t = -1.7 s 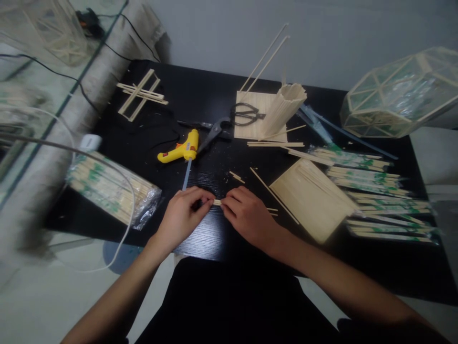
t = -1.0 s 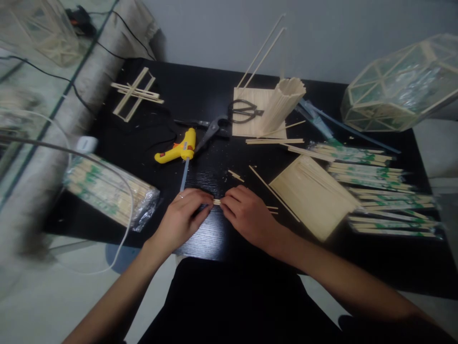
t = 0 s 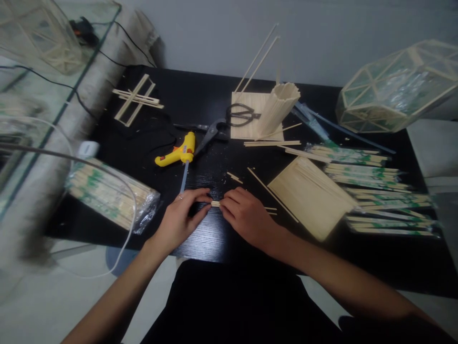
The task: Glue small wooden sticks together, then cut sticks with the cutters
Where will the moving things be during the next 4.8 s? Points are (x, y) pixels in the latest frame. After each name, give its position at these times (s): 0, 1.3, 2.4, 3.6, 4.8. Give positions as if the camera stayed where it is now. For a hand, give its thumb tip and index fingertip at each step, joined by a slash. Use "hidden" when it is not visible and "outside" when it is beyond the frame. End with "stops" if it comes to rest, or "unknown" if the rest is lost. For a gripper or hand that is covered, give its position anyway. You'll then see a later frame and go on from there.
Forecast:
left hand: (208, 207)/(209, 191) (212, 205)/(213, 200) stops

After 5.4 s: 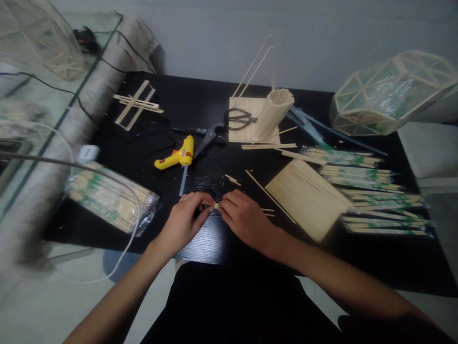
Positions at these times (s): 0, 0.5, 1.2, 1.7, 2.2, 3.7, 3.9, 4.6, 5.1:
right hand: (221, 207)/(221, 214) (221, 207)/(222, 214) (220, 207)/(222, 214) (220, 206)/(221, 214) (220, 207)/(222, 214) (221, 205)/(221, 207) stops

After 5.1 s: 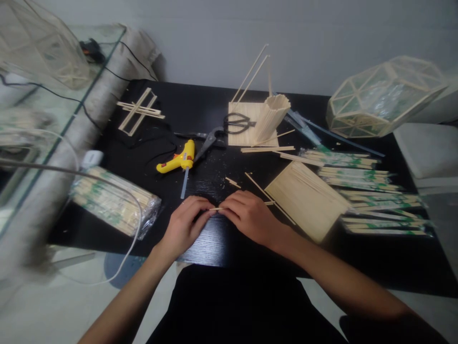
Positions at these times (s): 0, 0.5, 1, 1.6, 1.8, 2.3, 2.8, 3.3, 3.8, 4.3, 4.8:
joined pair of long wooden sticks: (240, 206) (241, 204) (240, 203) (237, 191) (236, 191) (256, 200) (260, 198) (245, 207) (239, 206) stops
short wooden stick piece: (231, 181) (231, 181) (231, 181) (231, 181) (231, 181) (231, 181) hidden hidden hidden (214, 209) (213, 205)
left hand: (212, 214)/(213, 211) (212, 212)/(213, 209) (212, 214)/(216, 208) (203, 212)/(207, 208) (208, 217)/(212, 214) (228, 203)/(235, 199) (231, 189)/(233, 190) (211, 211)/(213, 210) (210, 212)/(213, 211) (209, 212)/(209, 210) (212, 206)/(210, 207)
right hand: (220, 210)/(220, 210) (222, 209)/(219, 207) (224, 208)/(218, 209) (251, 183)/(258, 165) (248, 189)/(243, 182) (249, 192)/(246, 188) (254, 191)/(251, 192) (242, 205)/(235, 205) (231, 205)/(225, 205) (228, 207)/(224, 209) (232, 207)/(226, 210)

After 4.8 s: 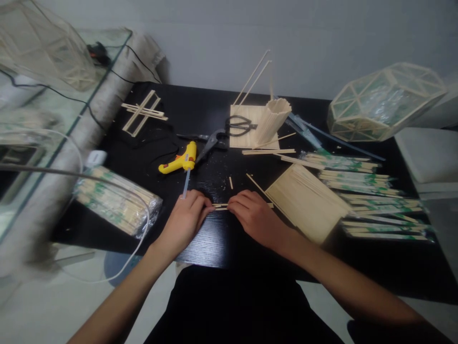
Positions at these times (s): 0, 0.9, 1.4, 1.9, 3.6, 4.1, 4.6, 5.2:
yellow hot glue gun: (185, 160) (186, 159) (187, 158) (182, 184) (188, 197) (182, 204) (188, 198) (189, 199)
left hand: (213, 207)/(211, 208) (171, 170)/(179, 156) (180, 171)/(183, 155) (198, 193)/(195, 195) (202, 202)/(200, 198) (191, 207)/(192, 210) (204, 203)/(206, 204) (203, 204)/(205, 204)

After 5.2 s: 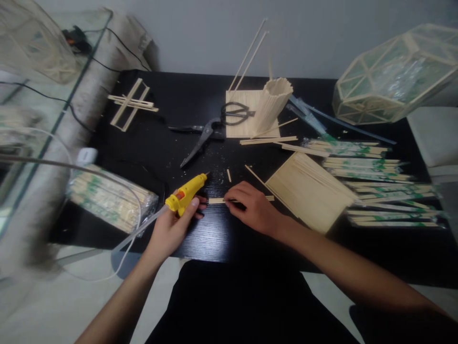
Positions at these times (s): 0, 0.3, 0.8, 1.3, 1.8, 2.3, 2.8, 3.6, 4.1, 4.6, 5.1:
yellow hot glue gun: (185, 195) (179, 199) (189, 205) (190, 203) (187, 203) (181, 203) (177, 203) (183, 202) (187, 202) (191, 203) (173, 203)
left hand: (199, 199)/(203, 198) (188, 207)/(189, 201) (194, 213)/(193, 216) (198, 210)/(196, 210) (195, 210)/(194, 209) (188, 210)/(182, 213) (186, 211)/(178, 214) unknown

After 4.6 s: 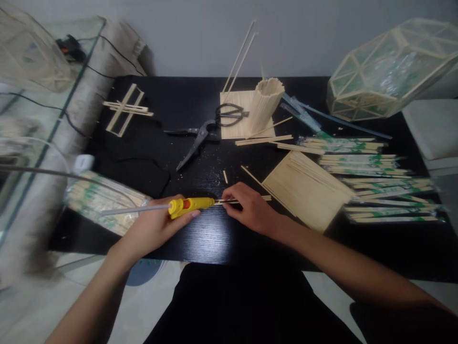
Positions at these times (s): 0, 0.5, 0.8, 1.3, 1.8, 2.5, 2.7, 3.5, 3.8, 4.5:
yellow hot glue gun: (188, 205) (170, 206) (177, 205) (188, 206) (187, 206) (190, 206) (184, 207) (180, 207) (184, 206) (186, 205)
left hand: (195, 213)/(190, 215) (178, 215)/(176, 214) (184, 214)/(184, 211) (196, 214)/(194, 211) (195, 213)/(190, 213) (196, 214)/(192, 213) (192, 215)/(186, 216) (187, 214)/(181, 216) (190, 215)/(188, 214) (194, 213)/(189, 213)

